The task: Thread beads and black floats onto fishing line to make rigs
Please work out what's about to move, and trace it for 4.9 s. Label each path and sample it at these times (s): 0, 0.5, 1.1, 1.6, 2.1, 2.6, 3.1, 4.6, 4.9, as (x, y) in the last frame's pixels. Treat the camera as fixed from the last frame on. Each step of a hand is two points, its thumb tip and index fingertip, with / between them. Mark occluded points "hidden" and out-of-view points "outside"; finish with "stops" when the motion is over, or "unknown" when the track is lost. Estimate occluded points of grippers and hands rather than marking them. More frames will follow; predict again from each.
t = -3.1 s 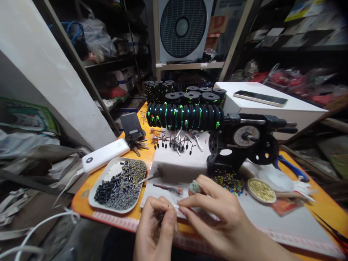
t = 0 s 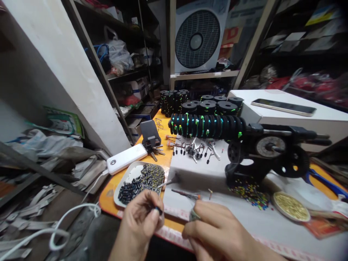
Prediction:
small black float: (158, 210) (180, 223) (187, 226) (188, 228) (189, 227) (187, 225) (188, 226) (193, 229) (191, 227)
left hand: (181, 202)/(175, 208) (203, 219)/(199, 225) (214, 226)/(208, 226) (214, 230)/(206, 230) (215, 228)/(208, 228) (214, 226)/(207, 226) (213, 228)/(207, 226) (217, 231)/(215, 231) (215, 235)/(214, 229)
right hand: (221, 227)/(213, 246) (226, 232)/(239, 249) (229, 238)/(239, 252) (230, 239)/(239, 253) (229, 240)/(236, 254) (229, 236)/(237, 252) (230, 238)/(236, 249) (228, 242)/(235, 255) (220, 225)/(218, 238)

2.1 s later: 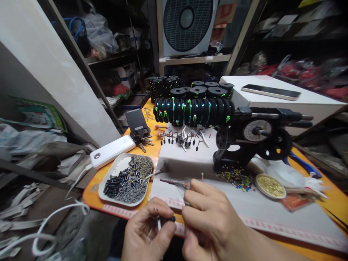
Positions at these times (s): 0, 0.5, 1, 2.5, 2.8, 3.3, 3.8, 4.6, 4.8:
left hand: (199, 218)/(193, 218) (198, 216)/(192, 216) (197, 218)/(192, 216) (201, 220)/(200, 220) (200, 223)/(199, 218) (194, 222)/(194, 224) (198, 228)/(199, 222) (188, 215)/(187, 211) (189, 217)/(186, 213)
right hand: (214, 226)/(220, 239) (214, 223)/(220, 237) (214, 225)/(220, 235) (213, 229)/(219, 240) (205, 214)/(203, 227) (204, 219)/(200, 227) (203, 222)/(199, 229) (204, 219)/(208, 217) (203, 221)/(207, 224)

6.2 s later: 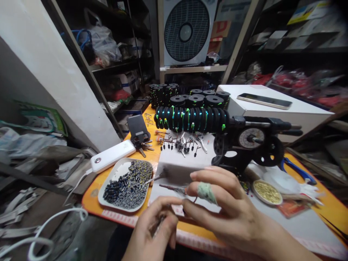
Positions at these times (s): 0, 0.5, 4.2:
left hand: (195, 211)/(199, 217) (198, 205)/(202, 203) (170, 206)/(173, 212)
right hand: (212, 200)/(209, 207) (234, 167)/(230, 170) (219, 208)/(212, 216)

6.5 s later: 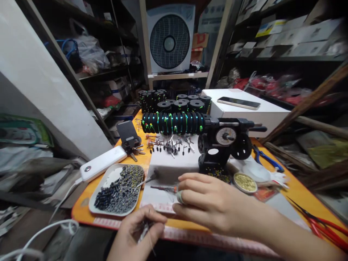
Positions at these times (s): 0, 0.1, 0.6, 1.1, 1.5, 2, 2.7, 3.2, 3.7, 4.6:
wire bundle of orange stopper beads: (165, 188) (165, 188) (166, 193) (172, 203) (162, 200) (155, 206) (161, 210) (151, 210) (153, 208) (138, 203)
left hand: (182, 209)/(181, 214) (180, 200)/(181, 192) (187, 192)/(187, 198) (196, 200)/(193, 209) (194, 199)/(191, 203) (184, 201)/(182, 214) (194, 202)/(193, 213) (183, 202)/(186, 214) (182, 201)/(183, 212) (166, 195)/(166, 201)
right hand: (205, 208)/(198, 209) (206, 197)/(200, 201) (209, 185)/(204, 189) (199, 196)/(197, 206) (204, 202)/(201, 211) (203, 197)/(197, 203) (202, 202)/(196, 208) (200, 206)/(195, 215) (204, 196)/(195, 202) (210, 193)/(205, 200)

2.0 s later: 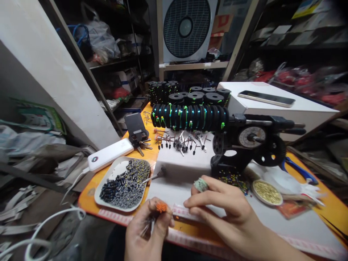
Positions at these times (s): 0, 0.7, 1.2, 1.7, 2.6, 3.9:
wire bundle of orange stopper beads: (160, 207) (168, 214) (156, 212) (159, 208) (143, 200) (180, 210)
left hand: (194, 205)/(190, 216) (205, 208)/(203, 220) (193, 207)/(195, 218) (191, 204)/(191, 214) (173, 194)/(172, 200) (201, 214)/(200, 227)
right hand: (215, 202)/(208, 208) (214, 209)/(208, 216) (211, 213)/(204, 221) (217, 202)/(205, 207) (224, 199)/(217, 207) (219, 205)/(216, 217)

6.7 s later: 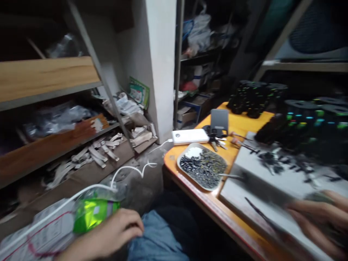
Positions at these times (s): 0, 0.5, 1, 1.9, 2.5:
small metal swivel: hidden hidden (213, 141) (310, 206) (309, 205)
left hand: (161, 228)/(161, 235) (227, 150)/(230, 150) (234, 150)/(235, 153) outside/(322, 224) outside/(321, 226)

